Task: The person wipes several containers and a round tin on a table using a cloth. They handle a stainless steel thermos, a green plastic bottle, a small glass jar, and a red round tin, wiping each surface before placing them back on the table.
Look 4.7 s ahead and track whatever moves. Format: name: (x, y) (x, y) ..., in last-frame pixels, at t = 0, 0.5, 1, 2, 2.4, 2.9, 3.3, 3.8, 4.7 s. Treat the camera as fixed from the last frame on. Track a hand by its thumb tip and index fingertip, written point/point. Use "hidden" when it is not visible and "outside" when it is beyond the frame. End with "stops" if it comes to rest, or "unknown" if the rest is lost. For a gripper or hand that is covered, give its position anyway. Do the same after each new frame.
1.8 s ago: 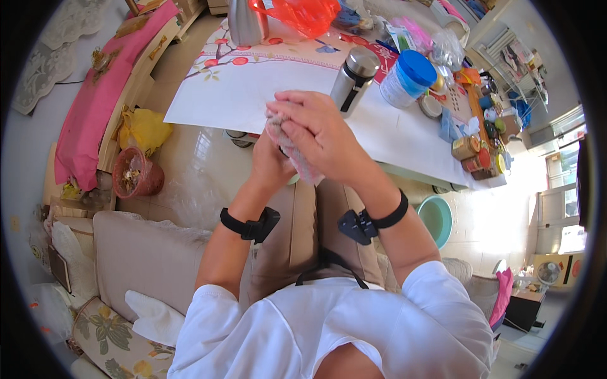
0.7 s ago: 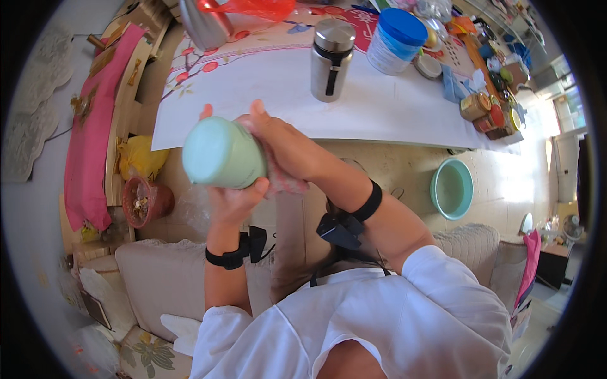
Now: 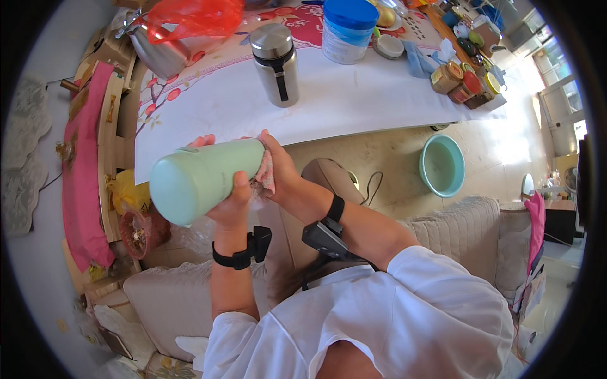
mint green bottle: (209, 176) (215, 152) (213, 92) (260, 108) (199, 139) (126, 157) (98, 161) (104, 134) (176, 95)
steel thermos with black strap: (276, 66) (276, 66) (276, 66) (303, 75) (295, 72) (183, 94) (138, 94) (123, 118) (203, 104)
pink striped cloth: (265, 174) (257, 170) (312, 108) hidden hidden hidden hidden (121, 126) (196, 120)
left hand: (243, 170)/(185, 143) (247, 143)/(223, 135) (239, 93)/(205, 87) (278, 102)/(237, 93) (221, 131)/(191, 136) (138, 148)/(120, 149) (108, 152)/(98, 155) (110, 129)/(107, 131) (183, 94)/(173, 86)
right hand: (266, 128)/(242, 140) (259, 131)/(239, 135) (316, 86)/(318, 93) (318, 91)/(299, 54) (303, 86)/(294, 56) (185, 111)/(196, 76) (130, 112)/(148, 81) (116, 129)/(129, 111) (196, 114)/(209, 108)

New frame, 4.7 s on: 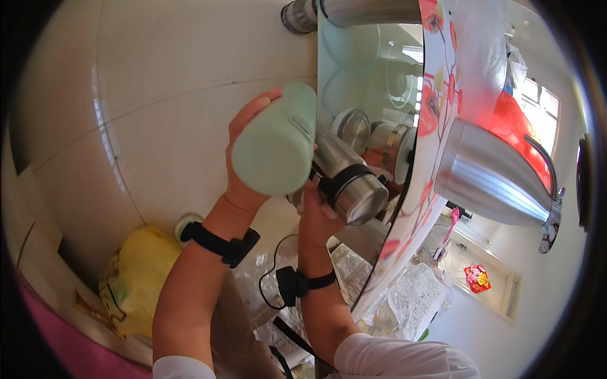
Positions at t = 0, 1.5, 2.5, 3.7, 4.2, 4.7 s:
mint green bottle: (280, 140) (401, 73) (390, 68) (394, 44) (386, 39) hidden
steel thermos with black strap: (343, 178) (393, 106) (385, 70) (385, 70) (385, 70) hidden
pink striped cloth: (318, 205) (356, 138) (342, 143) (345, 113) (317, 119) (291, 105)
left hand: (313, 150)/(268, 95) (383, 82)/(400, 48) (356, 104)/(359, 61) (337, 60)/(355, 36) (327, 81)/(321, 59) (301, 103)/(290, 97)
right hand: (301, 182)/(329, 170) (382, 105)/(406, 120) (368, 118)/(369, 118) (368, 92)/(374, 90) (341, 104)/(341, 99) (323, 105)/(298, 97)

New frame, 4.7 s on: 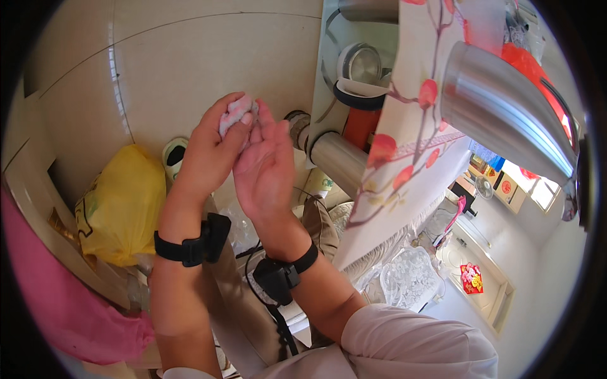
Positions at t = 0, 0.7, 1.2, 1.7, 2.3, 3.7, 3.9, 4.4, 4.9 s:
pink striped cloth: (237, 116) (390, 256) (436, 270) (469, 284) (421, 272) outside outside (211, 371) hidden
plastic bag of beige food: hidden hidden hidden hidden hidden (184, 371) (184, 371) (173, 354) (186, 378)
left hand: (250, 117)/(242, 97) (400, 279)/(369, 242) (436, 285)/(436, 275) (460, 295)/(468, 300) (426, 288)/(416, 294) (231, 376)/(222, 373) (209, 370)/(204, 369) (187, 353)/(181, 356) outside
right hand: (289, 120)/(252, 99) (409, 236)/(396, 224) (454, 244)/(444, 234) (475, 279)/(461, 268) (424, 262)/(405, 244) outside outside (197, 374)/(197, 369) outside

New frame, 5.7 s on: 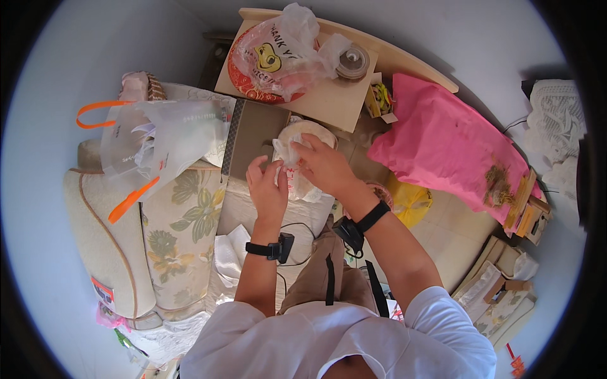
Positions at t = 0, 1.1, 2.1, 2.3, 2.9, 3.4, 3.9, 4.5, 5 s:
clear smiley-face plastic bag: (283, 53) (211, 56) (244, 152) stops
red round tin: (266, 72) (266, 72) (266, 72) (269, 54) (277, 55) (270, 44) (298, 37) (392, 376) outside
small glass jar: (351, 63) (351, 63) (351, 63) (341, 55) (341, 56) (343, 54) (399, 123) (360, 350) outside
left hand: (282, 168)/(278, 161) (182, 77)/(182, 67) (221, 102)/(218, 79) (240, 62)/(233, 63) (241, 61)/(233, 71) (231, 49)/(231, 55) (239, 43)/(242, 46) (317, 362)/(333, 275) outside
right hand: (304, 170)/(294, 146) (313, 126)/(317, 116) (332, 76)/(365, 41) (330, 74)/(357, 35) (331, 67)/(358, 39) (332, 67)/(360, 41) (385, 134)/(425, 119) (339, 345)/(379, 347) outside

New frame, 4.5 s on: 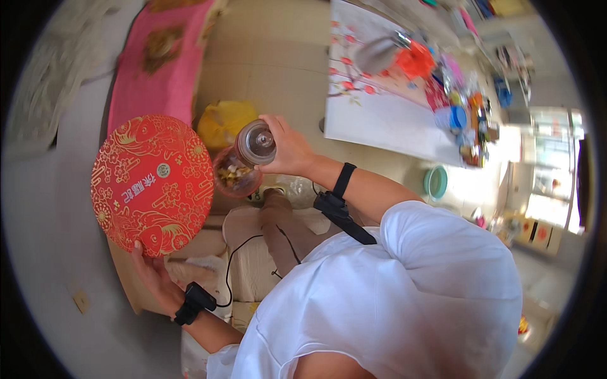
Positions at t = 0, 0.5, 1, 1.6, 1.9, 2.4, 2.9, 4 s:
pink striped cloth: hidden hidden hidden hidden hidden (404, 150) (414, 134) (234, 202)
red round tin: (153, 186) (183, 157) (233, 119) (255, 95) (262, 99) stops
small glass jar: (257, 144) (343, 147) (336, 136) (339, 123) (343, 131) stops
white canister with blue lid: (451, 117) (451, 117) (451, 117) (451, 117) (451, 117) (451, 117) (430, 90) (155, 174)
left hand: (131, 242)/(133, 230) (121, 192)/(130, 177) (175, 135)/(176, 133) (206, 126)/(207, 124) (204, 127)/(198, 126) (388, 118)/(363, 90) (405, 114)/(387, 69) (185, 189)/(146, 169)
right hand: (258, 166)/(262, 118) (317, 166)/(358, 111) (311, 150)/(355, 113) (318, 140)/(353, 105) (318, 152)/(360, 108) (412, 128)/(434, 120) (413, 119)/(430, 91) (214, 188)/(195, 129)

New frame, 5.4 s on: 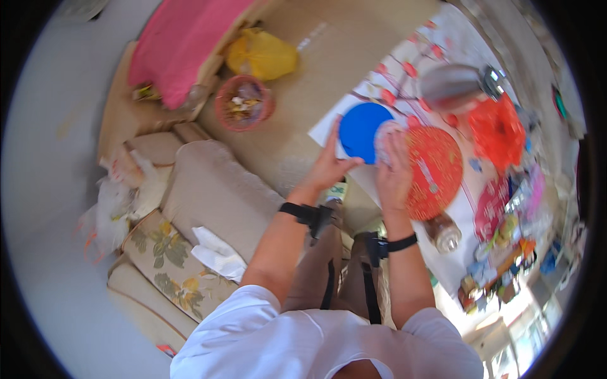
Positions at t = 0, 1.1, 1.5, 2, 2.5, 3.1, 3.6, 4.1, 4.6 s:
pink striped cloth: (387, 140) (380, 236) (429, 230) (450, 218) (462, 225) (448, 238) (446, 234) (444, 229) (442, 228)
small glass jar: (443, 232) (443, 232) (443, 232) (453, 246) (451, 243) (453, 240) (449, 227) (451, 235) (453, 227)
white canister with blue lid: (366, 134) (384, 145) stops
left hand: (363, 164)/(336, 117) (385, 235)/(384, 221) (431, 233)/(434, 223) (444, 222)/(453, 213) (459, 223)/(466, 223) (438, 241)/(449, 238) (461, 230)/(464, 223) (437, 230)/(450, 227) (455, 235)/(462, 230)
right hand: (384, 157)/(385, 133) (385, 247)/(391, 236) (428, 250)/(446, 244) (432, 230)/(463, 223) (432, 232)/(462, 226) (434, 226)/(462, 223) (434, 219)/(460, 217) (432, 225)/(462, 220) (440, 221)/(459, 217)

